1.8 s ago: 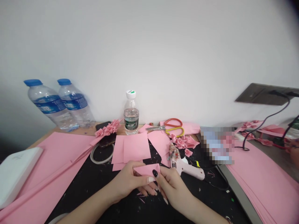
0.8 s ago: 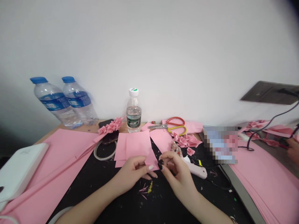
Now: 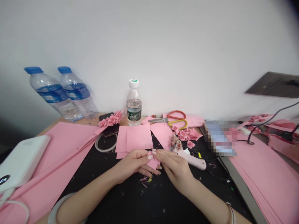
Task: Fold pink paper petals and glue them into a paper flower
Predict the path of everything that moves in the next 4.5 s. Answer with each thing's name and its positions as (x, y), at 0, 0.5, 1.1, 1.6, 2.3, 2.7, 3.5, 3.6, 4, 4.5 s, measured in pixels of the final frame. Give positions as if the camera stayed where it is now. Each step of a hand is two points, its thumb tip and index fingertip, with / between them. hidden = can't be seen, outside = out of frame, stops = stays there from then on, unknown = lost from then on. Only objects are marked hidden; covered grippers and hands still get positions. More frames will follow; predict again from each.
small folded pink paper: (153, 162) (151, 160) (153, 170) (154, 171) (152, 165) (152, 160) (152, 153) stops
left hand: (154, 156)/(159, 160) (154, 157)/(159, 158) (159, 173)/(158, 176) (159, 175)/(158, 178) (157, 168)/(156, 169) (153, 155)/(154, 159) (150, 152)/(147, 164) (150, 152)/(150, 163) (153, 160)/(157, 162) (153, 157)/(154, 160)
right hand: (163, 161)/(151, 155) (163, 161)/(149, 155) (159, 163)/(162, 171) (158, 163)/(164, 175) (159, 159)/(164, 170) (158, 160)/(159, 166) (161, 158)/(155, 143) (160, 159)/(155, 145) (159, 160)/(152, 147) (159, 163)/(151, 147)

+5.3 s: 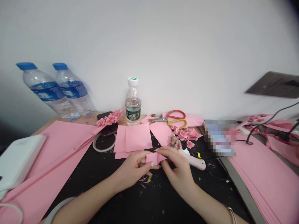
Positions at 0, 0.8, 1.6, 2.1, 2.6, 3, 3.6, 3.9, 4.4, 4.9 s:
small folded pink paper: (155, 159) (150, 158) (153, 165) (153, 171) (153, 172) (152, 172) (153, 174) (154, 172) (154, 159) (153, 157)
left hand: (158, 162)/(161, 155) (152, 153)/(156, 154) (156, 163)/(156, 166) (157, 171)/(157, 175) (158, 172)/(157, 176) (158, 173)/(156, 177) (156, 174)/(156, 179) (156, 171)/(157, 177) (153, 158)/(154, 150) (146, 157)/(154, 148)
right hand: (165, 158)/(156, 153) (161, 168)/(152, 152) (161, 160)/(162, 166) (157, 163)/(165, 174) (158, 165)/(165, 175) (157, 166)/(164, 176) (156, 166)/(163, 179) (157, 164)/(164, 176) (158, 160)/(160, 167) (157, 162)/(157, 166)

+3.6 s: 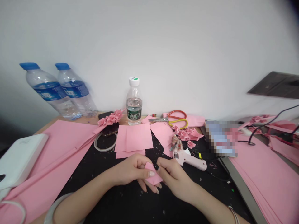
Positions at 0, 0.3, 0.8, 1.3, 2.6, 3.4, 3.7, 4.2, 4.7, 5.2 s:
small folded pink paper: (153, 174) (154, 171) (154, 159) (154, 157) (155, 161) stops
left hand: (157, 174)/(157, 179) (156, 171)/(158, 177) (154, 158)/(154, 150) (147, 157)/(154, 148) (155, 159)/(150, 166) (155, 161)/(145, 166) (156, 161)/(146, 167) (156, 159)/(150, 168) (156, 158)/(148, 167) (157, 159)/(155, 169)
right hand: (156, 166)/(163, 179) (157, 164)/(165, 176) (159, 160)/(161, 167) (158, 162)/(158, 166) (159, 160)/(155, 164) (157, 159)/(158, 166) (158, 158)/(159, 166) (158, 157)/(159, 165) (157, 158)/(158, 165) (157, 159)/(162, 168)

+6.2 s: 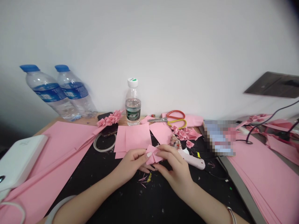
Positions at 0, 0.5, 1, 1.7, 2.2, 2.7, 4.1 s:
small folded pink paper: (154, 156) (154, 158) (154, 158) (153, 163) (152, 165) (152, 165) (154, 167)
left hand: (153, 154)/(154, 161) (155, 156)/(159, 155) (155, 156)/(158, 156) (157, 157)/(158, 159) (159, 165)/(157, 164) (159, 165)/(156, 166) (157, 164)/(158, 170)
right hand: (158, 162)/(156, 156) (160, 160)/(159, 164) (160, 159)/(161, 164) (161, 156)/(163, 162) (159, 158)/(161, 164) (158, 158)/(162, 163) (161, 157)/(164, 166)

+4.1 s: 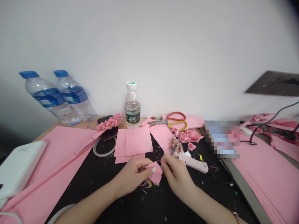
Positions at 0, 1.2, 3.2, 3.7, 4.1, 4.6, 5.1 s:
small folded pink paper: (155, 172) (155, 162) (154, 159) (154, 162) stops
left hand: (158, 170)/(159, 176) (155, 161)/(157, 167) (156, 160)/(153, 165) (157, 164)/(154, 167) (157, 164)/(157, 166) (158, 166)/(158, 164) (158, 166)/(156, 168)
right hand: (162, 162)/(165, 171) (160, 163)/(163, 165) (159, 166)/(161, 168) (161, 163)/(167, 173) stops

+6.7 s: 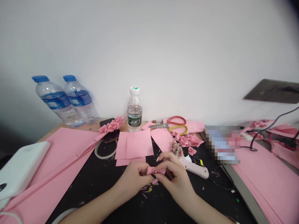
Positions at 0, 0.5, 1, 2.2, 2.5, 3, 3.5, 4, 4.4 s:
small folded pink paper: (155, 172) (157, 177) (155, 173) (156, 186) (157, 180) (158, 179) stops
left hand: (157, 178)/(155, 184) (159, 180)/(161, 184) (160, 172)/(160, 179) (159, 188)/(158, 194) (159, 181)/(158, 187) (159, 178)/(158, 187) (159, 177)/(158, 188) (159, 179)/(158, 185) (160, 181)/(158, 185)
right hand: (157, 172)/(155, 174) (157, 171)/(157, 173) (164, 169)/(154, 168) (155, 174)/(165, 185) (156, 170)/(165, 182) (156, 169)/(165, 182) (154, 169)/(160, 183) (154, 169)/(160, 182) (157, 167)/(164, 180)

